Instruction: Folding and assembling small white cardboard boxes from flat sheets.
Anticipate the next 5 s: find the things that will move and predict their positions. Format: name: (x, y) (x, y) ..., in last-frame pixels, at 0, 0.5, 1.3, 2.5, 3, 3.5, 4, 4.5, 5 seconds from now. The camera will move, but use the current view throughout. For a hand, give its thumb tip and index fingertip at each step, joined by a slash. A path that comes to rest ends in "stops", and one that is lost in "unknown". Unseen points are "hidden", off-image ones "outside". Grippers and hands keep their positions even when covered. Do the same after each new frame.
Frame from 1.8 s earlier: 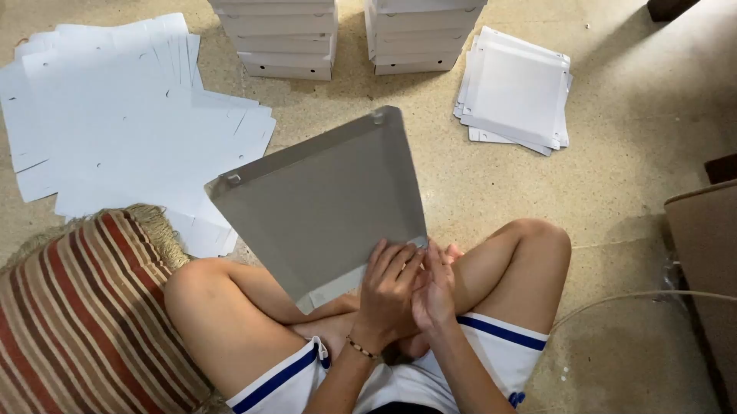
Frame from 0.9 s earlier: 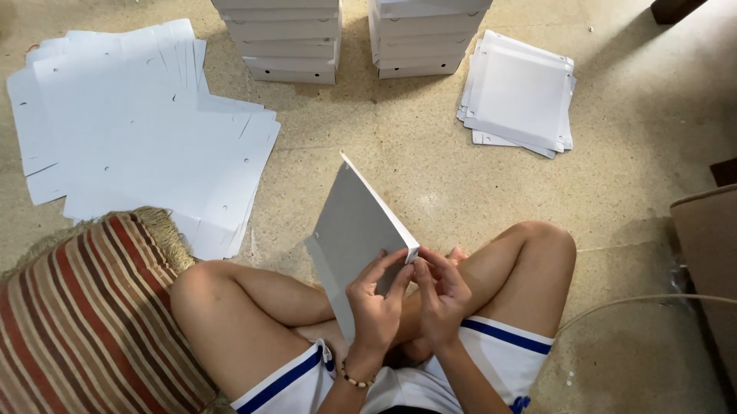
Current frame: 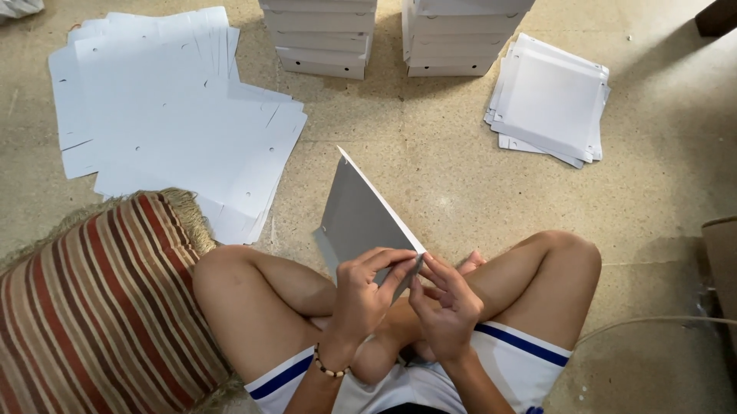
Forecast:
left hand: (411, 266)/(415, 254) (403, 274)/(414, 257) (408, 271)/(405, 264) (406, 266)/(400, 246) (405, 271)/(411, 267) (410, 280)/(412, 268) (411, 280)/(409, 270) (416, 280)/(417, 270) (423, 284)/(424, 268)
right hand: (411, 285)/(426, 257) (412, 283)/(425, 258) (421, 277)/(423, 268) (421, 272)/(413, 264) (415, 277)/(415, 265) (416, 279)/(416, 266) (415, 282)/(419, 273) (420, 280)/(418, 271) (427, 284)/(414, 279)

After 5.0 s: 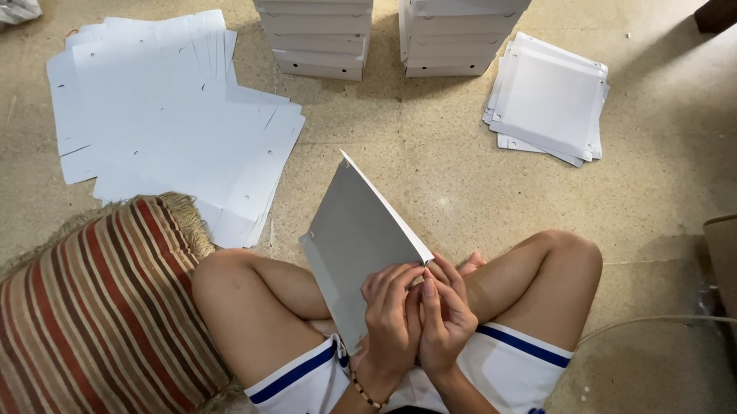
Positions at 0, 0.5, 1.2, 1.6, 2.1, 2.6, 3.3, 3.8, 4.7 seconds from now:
white cardboard box lid with grey inside: (359, 239) (363, 201) (417, 217) (396, 210) (392, 210) (397, 214) (396, 212) (391, 215) (390, 215)
left hand: (423, 287)/(423, 271) (433, 291)/(431, 288) (423, 269)/(429, 250) (474, 241)/(450, 250) (452, 248)/(444, 251) (461, 271)/(456, 251) (440, 272)/(427, 256) (437, 277)/(431, 268) (437, 277)/(431, 266)
right hand: (427, 287)/(414, 281) (445, 272)/(462, 251) (472, 250)/(492, 237) (442, 266)/(462, 261) (448, 274)/(454, 261) (464, 258)/(459, 253) (452, 262)/(446, 256) (439, 267)/(436, 265) (437, 271)/(439, 272)

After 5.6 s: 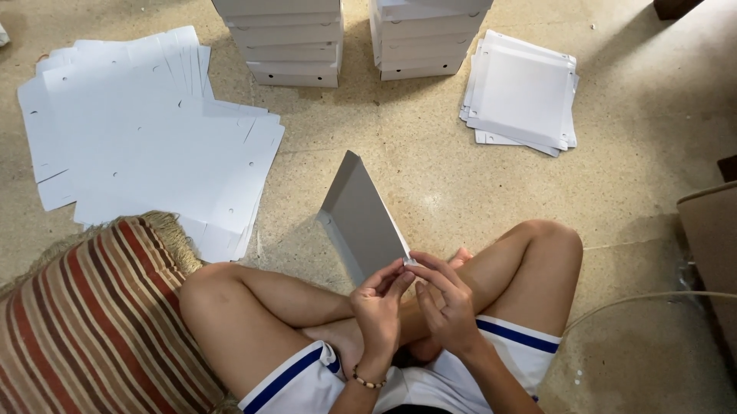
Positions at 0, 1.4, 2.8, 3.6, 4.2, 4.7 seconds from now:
white cardboard box lid with grey inside: (363, 221) (405, 214) (346, 239) (342, 230) (338, 238) (339, 232)
left hand: (407, 281)/(402, 262) (417, 303)/(420, 292) (399, 242)/(398, 232) (394, 243)/(393, 237) stops
right hand: (417, 287)/(407, 268) (421, 224)/(427, 216) (407, 243)/(409, 231) (403, 240)/(402, 231) stops

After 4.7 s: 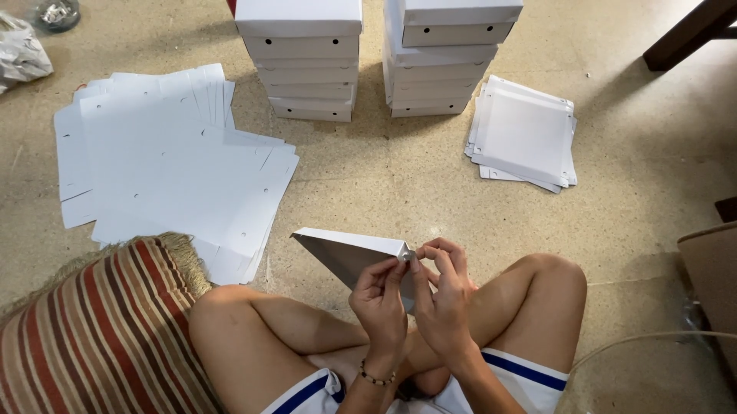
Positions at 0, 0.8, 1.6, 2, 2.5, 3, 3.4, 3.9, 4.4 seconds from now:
white cardboard box lid with grey inside: (352, 255) (357, 253) (353, 230) (394, 260) (401, 209) (383, 227) (384, 236) (382, 240) (376, 242)
left hand: (401, 269)/(400, 263) (403, 271)/(401, 262) (409, 253)/(392, 236) (463, 313)/(456, 316) (406, 281)/(402, 267) (411, 275)/(409, 256) (404, 291)/(400, 285) (397, 294)/(389, 286) (402, 297)/(399, 285)
right hand: (411, 263)/(414, 255) (407, 267)/(410, 257) (421, 296)/(405, 265) (422, 214)/(436, 194) (438, 236)/(454, 227) (418, 262)/(421, 264) (413, 267)/(413, 274) (411, 280)/(412, 284) (413, 285)/(410, 286)

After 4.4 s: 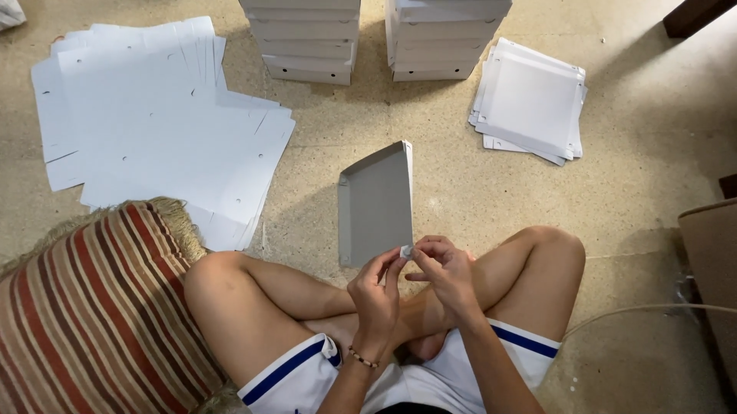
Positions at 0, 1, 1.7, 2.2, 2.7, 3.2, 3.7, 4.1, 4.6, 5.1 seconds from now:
white cardboard box lid with grey inside: (377, 207) (358, 214) (361, 211) (374, 228) (391, 239) (394, 222) (451, 190) (476, 180) (552, 184) (552, 184)
flat cardboard box sheet with holes: (192, 155) (192, 155) (192, 155) (192, 155) (192, 155) (192, 155) (192, 155) (192, 155) (195, 157) (191, 141)
left hand: (403, 263)/(400, 251) (403, 259)/(395, 247) (399, 263)/(398, 251) (413, 285)/(410, 275) (442, 304)/(435, 294) (340, 246)/(319, 223) (345, 225)/(334, 214) (285, 212)/(262, 195) (242, 212)/(200, 179) (251, 192)/(191, 162)
right hand: (413, 252)/(410, 253) (407, 254)/(408, 253) (403, 270)/(405, 254) (403, 235)/(412, 217) (438, 198)/(445, 178) (449, 182)/(450, 172) (477, 175)/(489, 167) (463, 144)/(477, 124) (257, 135)/(282, 110) (228, 80)/(237, 73)

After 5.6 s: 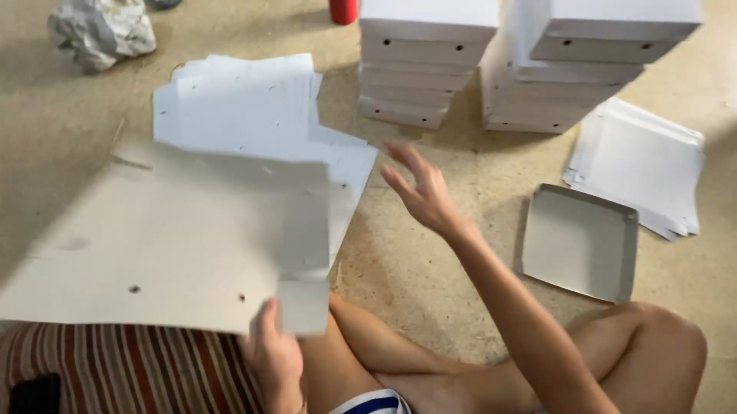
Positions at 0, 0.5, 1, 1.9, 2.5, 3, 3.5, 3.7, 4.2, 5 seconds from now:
flat cardboard box sheet with holes: (190, 241) (409, 277) (436, 250) (468, 245) (458, 240) (453, 236) (459, 234) stops
left hand: (268, 308)/(275, 300) (391, 340)/(398, 340) (424, 310)/(395, 290) (458, 338)/(466, 328) (453, 316)/(443, 306) (475, 317)/(469, 315) (483, 318)/(477, 318) (481, 317)/(475, 315) (477, 318)/(471, 317) (482, 329)/(474, 319)
right hand: (383, 171)/(385, 144) (551, 258)/(565, 259) (505, 316)/(521, 308) (501, 320)/(497, 328) (491, 320)/(487, 322) (476, 323)/(479, 326) (479, 323)/(482, 329) (483, 319)/(483, 322) stops

